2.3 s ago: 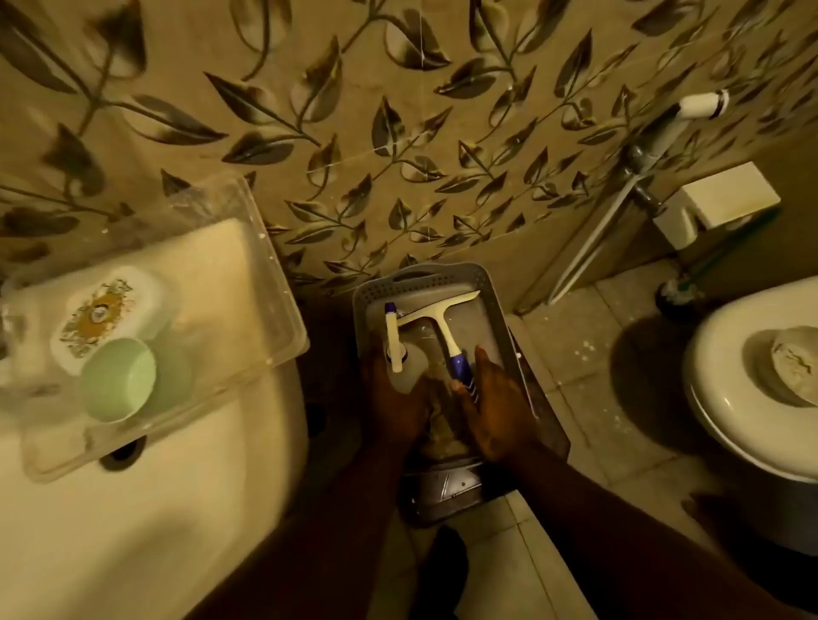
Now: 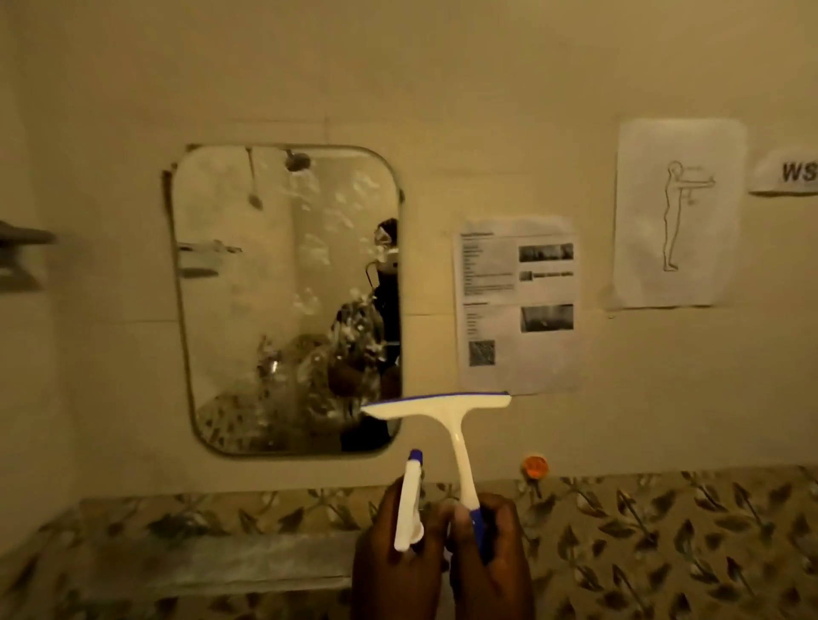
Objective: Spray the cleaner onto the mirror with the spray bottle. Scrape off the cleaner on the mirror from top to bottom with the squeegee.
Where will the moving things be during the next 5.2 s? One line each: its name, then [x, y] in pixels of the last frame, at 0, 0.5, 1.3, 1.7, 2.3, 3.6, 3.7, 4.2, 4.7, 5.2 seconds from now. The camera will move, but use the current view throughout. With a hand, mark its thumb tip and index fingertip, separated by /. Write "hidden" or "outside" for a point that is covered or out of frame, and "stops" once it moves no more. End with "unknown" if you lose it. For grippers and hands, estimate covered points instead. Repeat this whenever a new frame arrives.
translucent spray bottle with white trigger: [409, 543] [217, 388] [176, 301] [262, 294] [256, 319] [314, 380] [310, 384] [179, 444] [193, 480] [294, 493]
white squeegee with blue handle: [461, 454] [261, 274] [202, 173] [289, 174] [279, 203] [345, 267] [340, 271] [201, 323] [226, 338] [365, 341]
left hand: [466, 513]/[429, 464] [236, 314]/[230, 301] [193, 214]/[190, 223] [277, 205]/[273, 211] [275, 236]/[273, 235] [340, 304]/[340, 292] [335, 309]/[336, 295] [205, 360]/[210, 346] [230, 397]/[235, 379] [332, 423]/[321, 421]
right hand: [447, 509]/[456, 504] [248, 305]/[261, 313] [196, 186]/[217, 197] [283, 186]/[296, 199] [272, 216]/[286, 222] [336, 282]/[350, 291] [332, 290]/[344, 294] [193, 345]/[210, 353] [218, 369]/[232, 373] [357, 369]/[372, 369]

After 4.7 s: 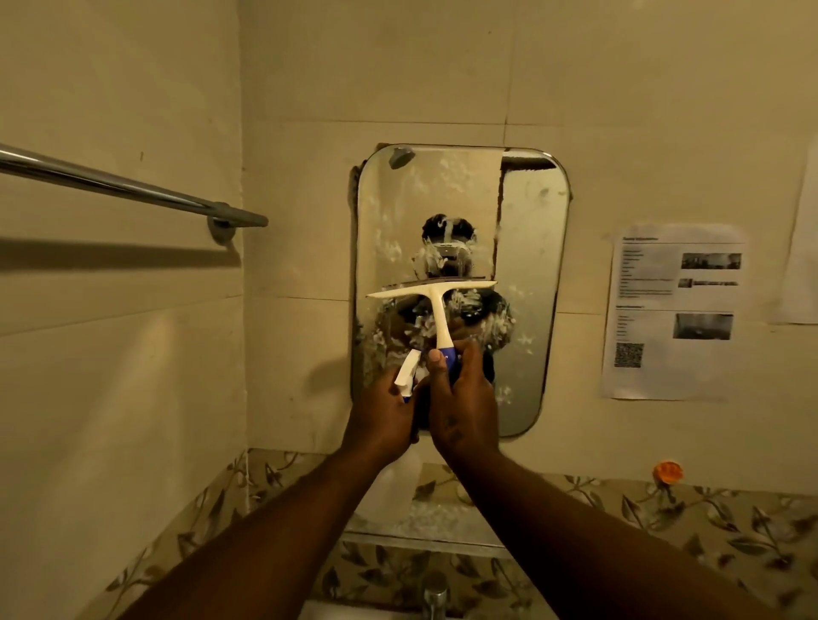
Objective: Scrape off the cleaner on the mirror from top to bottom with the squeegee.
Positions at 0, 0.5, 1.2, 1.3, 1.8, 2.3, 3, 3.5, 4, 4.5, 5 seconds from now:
translucent spray bottle with white trigger: [396, 442] [478, 465] [406, 505] [394, 499] [392, 337] [365, 267] [365, 281] [367, 321] [362, 364] [356, 419] [355, 479]
white squeegee with blue handle: [441, 321] [567, 334] [501, 347] [484, 343] [447, 201] [419, 160] [397, 181] [398, 223] [395, 269] [391, 324] [391, 378]
left hand: [428, 374]/[421, 358] [516, 406]/[495, 403] [441, 435]/[424, 444] [428, 428]/[408, 429] [420, 263]/[399, 258] [391, 195]/[373, 194] [384, 217]/[373, 219] [383, 258]/[375, 259] [378, 305]/[372, 291] [373, 360]/[367, 347] [373, 417]/[375, 409]
right hand: [437, 348]/[441, 353] [563, 359]/[567, 361] [499, 375]/[504, 378] [481, 373]/[486, 374] [443, 230]/[446, 223] [412, 178]/[429, 148] [390, 202]/[411, 172] [393, 248]/[413, 216] [385, 295]/[406, 264] [383, 351]/[402, 319] [382, 412]/[401, 379]

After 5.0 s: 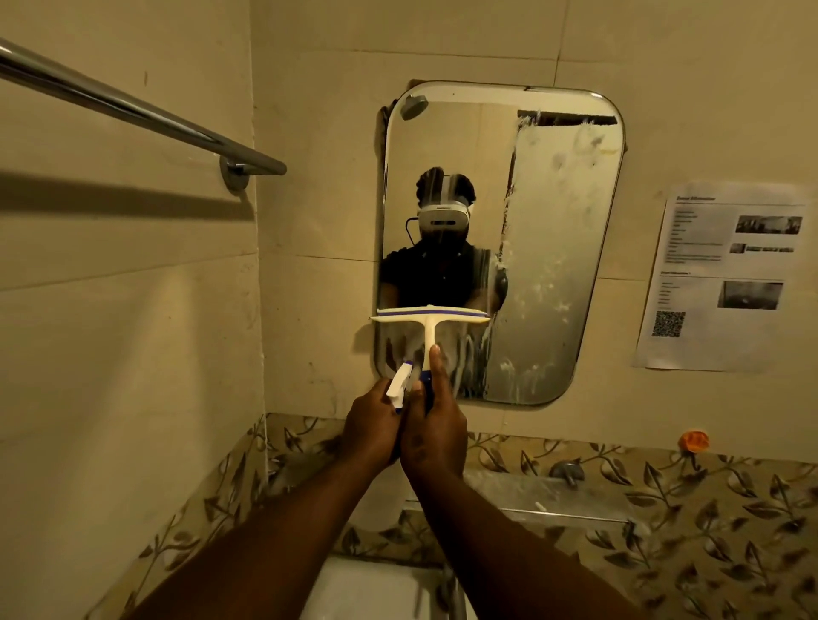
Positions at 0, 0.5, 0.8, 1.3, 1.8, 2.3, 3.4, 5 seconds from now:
translucent spray bottle with white trigger: [389, 447] [383, 506] [399, 504] [473, 298] [515, 223] [506, 251] [498, 374] [539, 469]
white squeegee with blue handle: [428, 345] [426, 398] [439, 406] [524, 186] [569, 107] [561, 138] [541, 278] [572, 391]
left hand: [407, 385]/[407, 377] [415, 439]/[411, 424] [427, 442]/[425, 425] [508, 217]/[500, 211] [554, 139]/[534, 145] [538, 173]/[524, 180] [522, 312]/[519, 306] [578, 429]/[564, 410]
right hand: [419, 380]/[439, 346] [417, 437]/[436, 402] [429, 439]/[448, 405] [520, 213]/[540, 179] [567, 130]/[583, 98] [556, 165]/[574, 129] [535, 316]/[554, 279] [563, 429]/[575, 396]

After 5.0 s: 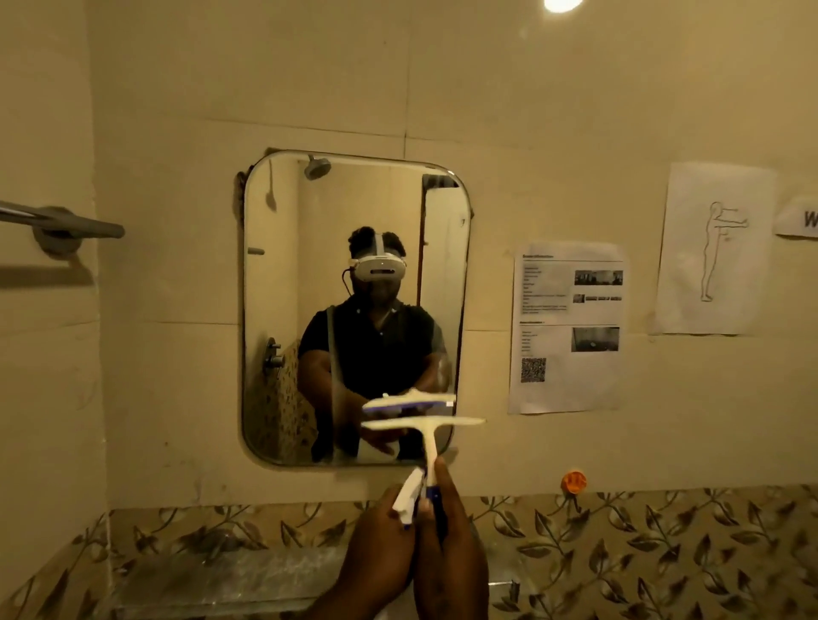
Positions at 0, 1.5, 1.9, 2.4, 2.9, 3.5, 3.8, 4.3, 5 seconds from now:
translucent spray bottle with white trigger: [401, 543] [428, 362] [425, 420] [425, 510] [419, 584] [416, 586] [349, 473] [292, 258] [332, 264]
white squeegee with blue handle: [431, 451] [460, 258] [459, 317] [456, 399] [451, 465] [442, 497] [426, 349] [399, 172] [412, 191]
left hand: [439, 492]/[430, 471] [448, 292]/[445, 295] [446, 353]/[442, 355] [451, 431]/[452, 433] [448, 498]/[457, 511] [449, 531]/[453, 518] [402, 400]/[394, 376] [348, 193]/[328, 183] [385, 208]/[362, 207]
right hand: [421, 494]/[435, 456] [461, 287]/[474, 253] [459, 352]/[472, 317] [454, 441]/[468, 405] [450, 507]/[461, 468] [431, 536]/[448, 498] [421, 385]/[437, 346] [398, 193]/[413, 162] [407, 213]/[424, 182]

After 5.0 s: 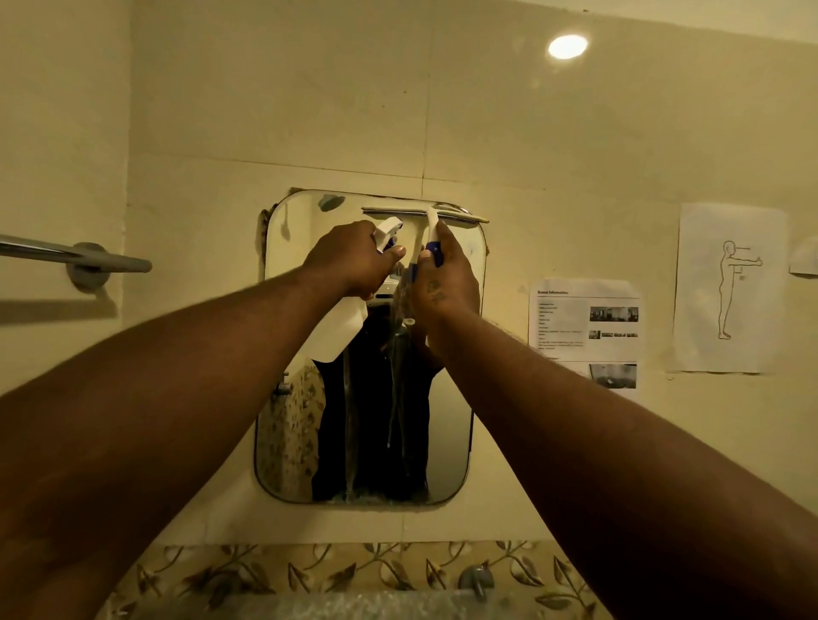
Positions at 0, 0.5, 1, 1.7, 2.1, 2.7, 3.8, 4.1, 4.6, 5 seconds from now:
translucent spray bottle with white trigger: [351, 299] [336, 314] [331, 370] [324, 463] [321, 513] [306, 588] [240, 316] [244, 340] [231, 432] [214, 546]
white squeegee with blue handle: [433, 231] [432, 267] [432, 309] [424, 364] [419, 411] [404, 546] [315, 218] [315, 251] [306, 339] [301, 436]
left hand: [405, 246]/[382, 244] [395, 264]/[372, 253] [395, 316]/[384, 288] [385, 406]/[370, 392] [384, 453]/[370, 437] [372, 515]/[361, 494] [288, 261]/[276, 257] [297, 285]/[288, 280] [290, 381]/[285, 371] [283, 478]/[278, 462]
right hand: [429, 253]/[445, 223] [426, 292]/[442, 260] [430, 339]/[445, 307] [421, 398]/[441, 362] [414, 449]/[433, 410] [397, 584]/[413, 540] [310, 240]/[331, 210] [309, 276]/[332, 244] [300, 375]/[324, 337] [292, 482]/[316, 438]

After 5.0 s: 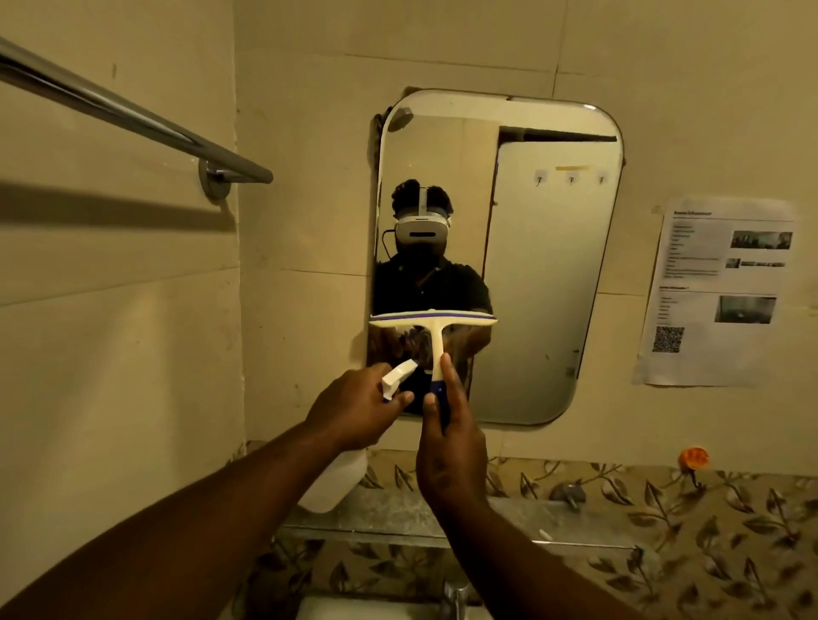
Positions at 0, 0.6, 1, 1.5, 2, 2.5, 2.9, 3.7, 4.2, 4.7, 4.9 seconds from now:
translucent spray bottle with white trigger: [354, 444] [361, 494] [387, 489] [451, 459] [499, 365] [509, 301] [489, 333] [466, 393] [449, 381] [422, 320] [416, 300]
white squeegee with blue handle: [437, 350] [441, 441] [483, 452] [576, 427] [633, 181] [607, 127] [607, 196] [569, 438] [562, 449] [549, 222] [541, 129]
left hand: [412, 390]/[400, 375] [421, 432]/[409, 401] [449, 427]/[436, 401] [513, 403]/[497, 379] [562, 305]/[536, 278] [591, 233]/[548, 232] [552, 278]/[525, 248] [523, 340]/[499, 312] [506, 328]/[485, 303] [486, 259]/[467, 238] [482, 234]/[458, 207]
right hand: [431, 392]/[451, 353] [435, 484]/[449, 442] [479, 493]/[491, 454] [577, 465]/[585, 426] [634, 211]/[640, 177] [615, 148]/[620, 117] [608, 228]/[617, 191] [567, 481]/[578, 441] [567, 477]/[570, 441] [548, 250]/[558, 216] [535, 151]/[549, 120]

